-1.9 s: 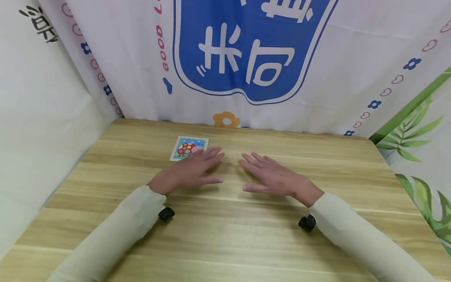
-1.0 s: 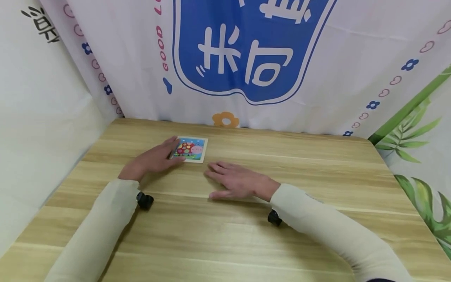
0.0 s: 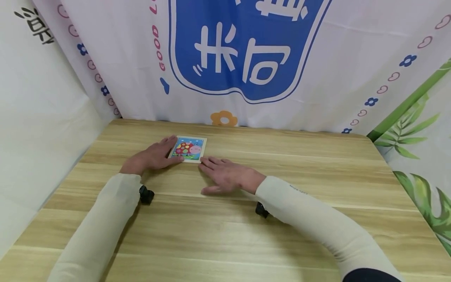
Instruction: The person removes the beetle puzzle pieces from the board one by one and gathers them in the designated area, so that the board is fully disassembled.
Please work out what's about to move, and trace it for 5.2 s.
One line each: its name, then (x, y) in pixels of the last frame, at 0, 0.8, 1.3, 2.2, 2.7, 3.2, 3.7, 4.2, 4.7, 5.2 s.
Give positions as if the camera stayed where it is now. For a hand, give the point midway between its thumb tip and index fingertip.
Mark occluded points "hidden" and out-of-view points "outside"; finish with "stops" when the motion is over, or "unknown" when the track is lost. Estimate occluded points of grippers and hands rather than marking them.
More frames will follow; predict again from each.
square wooden puzzle board: (187, 150) (190, 152) (202, 160) (225, 181) stops
left hand: (174, 147) (177, 151) (187, 160) (209, 181) (210, 180) (226, 188) stops

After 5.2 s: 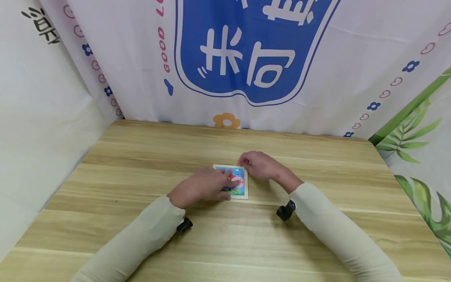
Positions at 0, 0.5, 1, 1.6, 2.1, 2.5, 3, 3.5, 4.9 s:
blue corner puzzle piece with pink tab: (240, 172) (239, 172) (239, 172) (251, 169) (294, 165) (311, 164) (314, 163) stops
right hand: (234, 166) (234, 170) (233, 168) (245, 163) (288, 160) (304, 159) (307, 158) (308, 159) (247, 172)

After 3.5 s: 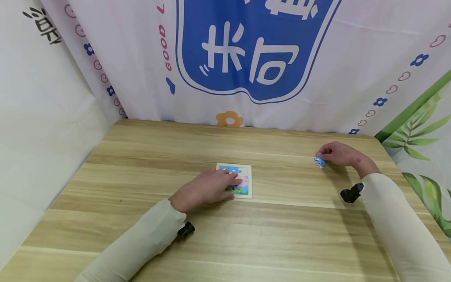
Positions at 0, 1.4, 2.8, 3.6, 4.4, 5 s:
right hand: (313, 157) (250, 171) (235, 175) (231, 166) (230, 165) (239, 160)

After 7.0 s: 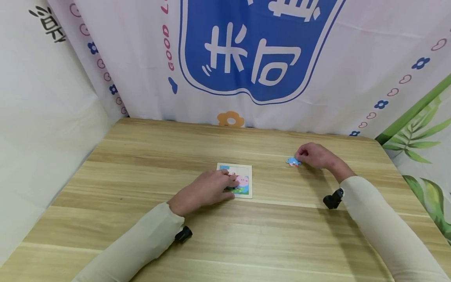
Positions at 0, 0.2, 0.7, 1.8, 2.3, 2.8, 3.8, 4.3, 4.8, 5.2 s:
blue corner puzzle piece with yellow-red tab: (224, 168) (224, 168) (224, 168) (224, 168) (224, 168) (224, 168) (224, 170) (225, 169) (234, 164) (252, 161)
right hand: (290, 158) (291, 158) (289, 158) (230, 175) (227, 176) (226, 176) (222, 174) (222, 172) (233, 167) (251, 165)

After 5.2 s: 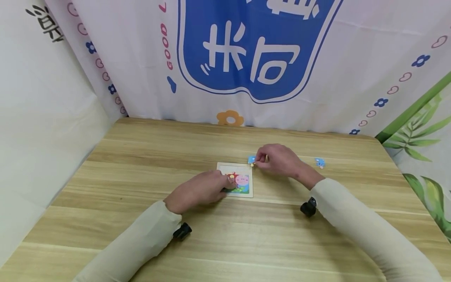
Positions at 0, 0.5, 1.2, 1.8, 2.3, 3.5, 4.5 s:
right hand: (250, 164) (258, 165) (256, 166) (256, 164) (244, 175) (241, 180) (242, 172)

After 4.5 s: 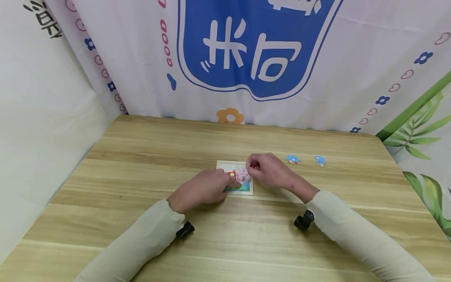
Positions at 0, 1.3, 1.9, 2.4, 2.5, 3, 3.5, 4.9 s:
pink puzzle piece: (242, 175) (311, 178) (325, 180) stops
right hand: (242, 170) (310, 173) (322, 176) (322, 177) (322, 177) (308, 171) (257, 173) (234, 177)

